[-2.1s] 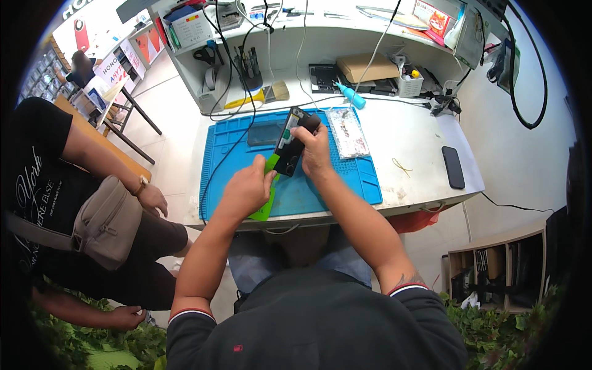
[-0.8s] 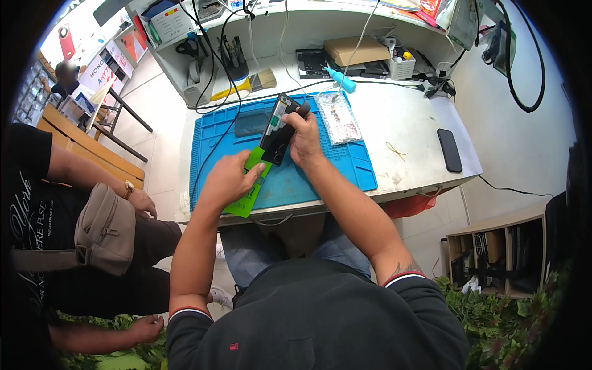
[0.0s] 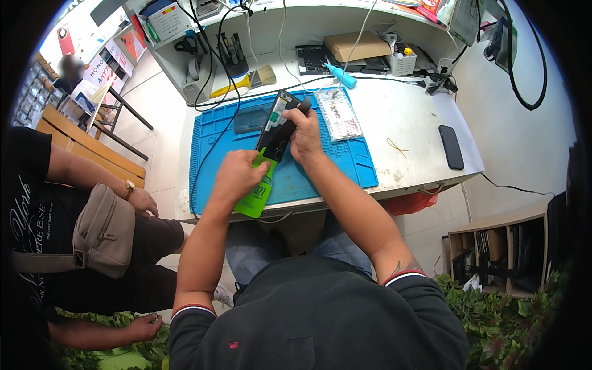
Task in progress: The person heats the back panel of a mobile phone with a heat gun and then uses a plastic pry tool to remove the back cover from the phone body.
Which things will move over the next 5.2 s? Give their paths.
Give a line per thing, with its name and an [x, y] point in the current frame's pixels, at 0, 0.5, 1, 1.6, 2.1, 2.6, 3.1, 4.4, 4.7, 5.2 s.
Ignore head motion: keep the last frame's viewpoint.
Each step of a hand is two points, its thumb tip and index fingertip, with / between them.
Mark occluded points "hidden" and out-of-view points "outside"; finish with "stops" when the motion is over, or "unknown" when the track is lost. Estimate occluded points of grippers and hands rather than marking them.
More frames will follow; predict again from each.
phone body with exposed internals: [278, 126] [278, 125] [273, 124] [260, 134] [249, 136] [247, 140] [222, 143] [237, 138] [245, 142] [278, 146]
gray phone back cover: [299, 114] [299, 113] [291, 121] [282, 131] [278, 126] [282, 129] [316, 112] [270, 108] stops
green plastic pry card: [256, 186] [257, 186] [224, 181] stops
left hand: [269, 164]/[260, 163] [269, 166]/[262, 168] [252, 137]/[238, 117] [266, 137]/[265, 122] [254, 135]/[252, 126] [248, 138]/[246, 128] [224, 141]/[220, 133] [235, 140]/[230, 132] [232, 143]/[231, 136] [264, 168]/[256, 157]
right hand: [284, 111]/[288, 106] [289, 109]/[292, 104] [295, 110]/[293, 100] [277, 133]/[282, 109] [274, 139]/[271, 142] [281, 137]/[276, 140] [312, 122]/[310, 122] [257, 168]/[259, 154] [260, 160]/[266, 149] [286, 139]/[286, 129]

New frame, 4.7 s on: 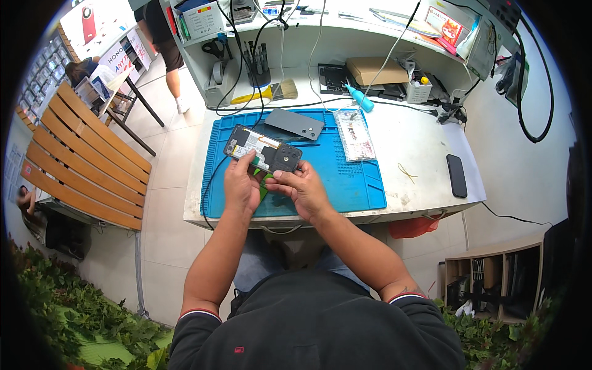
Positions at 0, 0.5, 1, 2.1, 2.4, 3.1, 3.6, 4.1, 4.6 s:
phone body with exposed internals: [263, 152] [295, 160] [308, 180] [305, 190] [304, 188] [298, 192] [303, 189] stops
green plastic pry card: [262, 189] [262, 189] [253, 186] [248, 162] [243, 157] stops
black and green precision screwdriver: hidden hidden hidden hidden hidden hidden hidden [228, 168] [251, 154]
left hand: [250, 151]/[249, 144] [279, 180]/[272, 169] [261, 197]/[248, 163] [243, 177]/[256, 155] [228, 119]/[232, 108] [258, 45]/[260, 41] [238, 47]/[237, 40] [236, 166]/[234, 148] [263, 161]/[242, 129]
right hand: [276, 172]/[282, 161] [304, 154]/[303, 145] [302, 175]/[291, 162] [306, 205]/[292, 169] [304, 203]/[293, 170] [305, 200]/[307, 177] [313, 192]/[315, 174] [334, 241]/[319, 226] [351, 274]/[350, 270]

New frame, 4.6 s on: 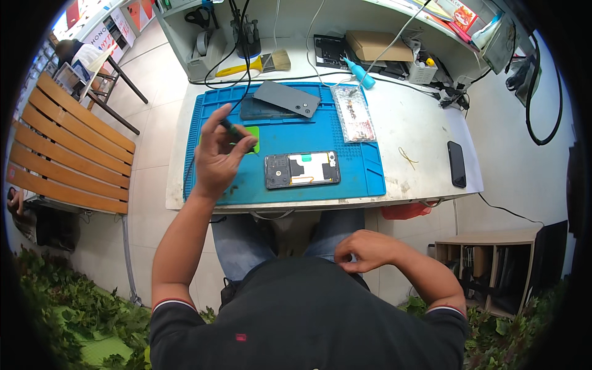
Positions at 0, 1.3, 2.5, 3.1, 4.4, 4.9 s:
black and green precision screwdriver: [238, 134] [257, 137] [250, 138] [252, 136] [254, 137] [231, 133]
left hand: [252, 141]/[227, 105] [274, 147]/[273, 115] [259, 143]/[267, 112] [261, 144]/[274, 109] [262, 148]/[272, 105] [245, 132]/[220, 101]
right hand: [346, 263]/[345, 258] [302, 188]/[305, 143] [321, 184]/[319, 143] [329, 187]/[327, 147] [336, 182]/[335, 151] [280, 162]/[283, 146]

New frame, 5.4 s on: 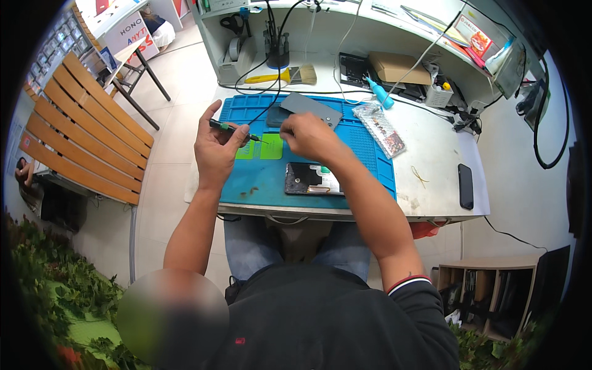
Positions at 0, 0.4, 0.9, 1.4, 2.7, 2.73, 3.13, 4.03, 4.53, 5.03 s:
black and green precision screwdriver: [235, 130] [219, 141] [212, 143] [212, 144] [276, 153] [276, 153] [286, 150] [284, 151] [282, 150] [277, 153]
left hand: [246, 127]/[222, 103] [229, 137]/[205, 115] [221, 139]/[196, 121] [221, 141]/[195, 121] [287, 161]/[282, 120] [287, 161]/[284, 121] [294, 163]/[307, 133] [291, 161]/[306, 128] [289, 162]/[303, 129] [287, 164]/[297, 128]
right hand: [284, 138]/[284, 136] [269, 169]/[268, 167] [272, 167]/[263, 163] [271, 166]/[266, 161] [326, 200]/[328, 164] [326, 200]/[328, 164] [326, 200]/[329, 164] [328, 199]/[332, 163] stops

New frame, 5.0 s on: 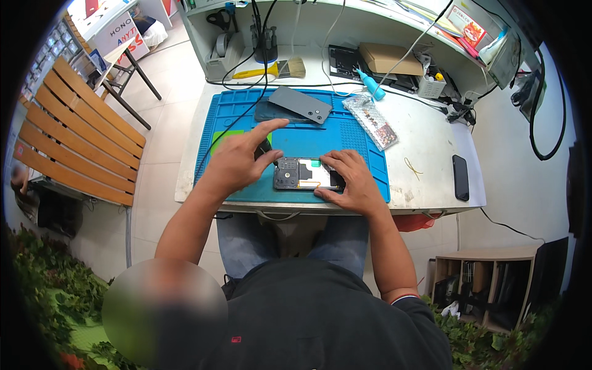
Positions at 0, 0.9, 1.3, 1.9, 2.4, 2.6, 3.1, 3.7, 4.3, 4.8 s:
black and green precision screwdriver: [265, 148] [269, 147] [258, 139] [237, 132] [260, 151] [263, 153] [267, 158] [272, 156] [272, 157] [267, 159]
left hand: [276, 159]/[285, 122] [277, 162]/[290, 118] [272, 148]/[256, 103] [249, 134]/[222, 100] [273, 159]/[262, 117] [277, 164]/[272, 121] [275, 173]/[282, 134] [277, 168]/[290, 137] stops
right hand: [317, 192]/[324, 159] [318, 191]/[325, 160] [297, 177]/[299, 156] [279, 111]/[279, 108] [320, 156]/[317, 148] [324, 158]/[321, 149] [326, 160]/[321, 150] [324, 162]/[319, 152] [327, 163]/[321, 154] [329, 164]/[324, 154]

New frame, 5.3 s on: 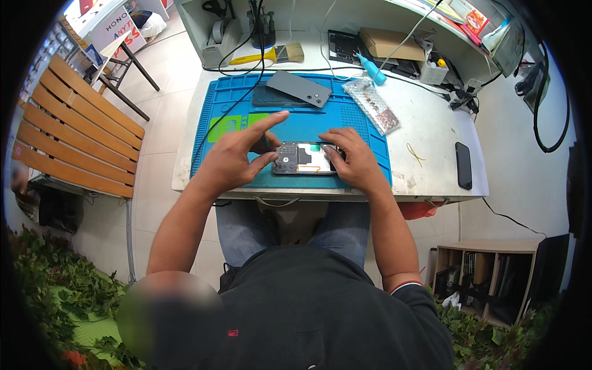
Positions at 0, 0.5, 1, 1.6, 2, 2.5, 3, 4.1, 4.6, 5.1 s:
black and green precision screwdriver: [264, 143] [248, 127] [238, 140] [255, 150] [260, 151] [266, 148] [247, 136] [244, 142] stops
left hand: [275, 158]/[280, 109] [260, 128]/[235, 90] [251, 143]/[239, 106] [270, 160]/[267, 119] [275, 164]/[284, 126] [280, 159]/[293, 123] [264, 142]/[249, 99] [341, 182]/[342, 179] [209, 108]/[209, 104] [212, 101]/[206, 107]
right hand: [326, 150]/[322, 138] [279, 149]/[280, 142] [283, 109]/[278, 102] [336, 140]/[331, 136] [397, 89]/[379, 79] [427, 86]/[418, 77] [354, 97]/[341, 96] [426, 68]/[413, 52] [415, 100]/[399, 88] [354, 115]/[339, 113]

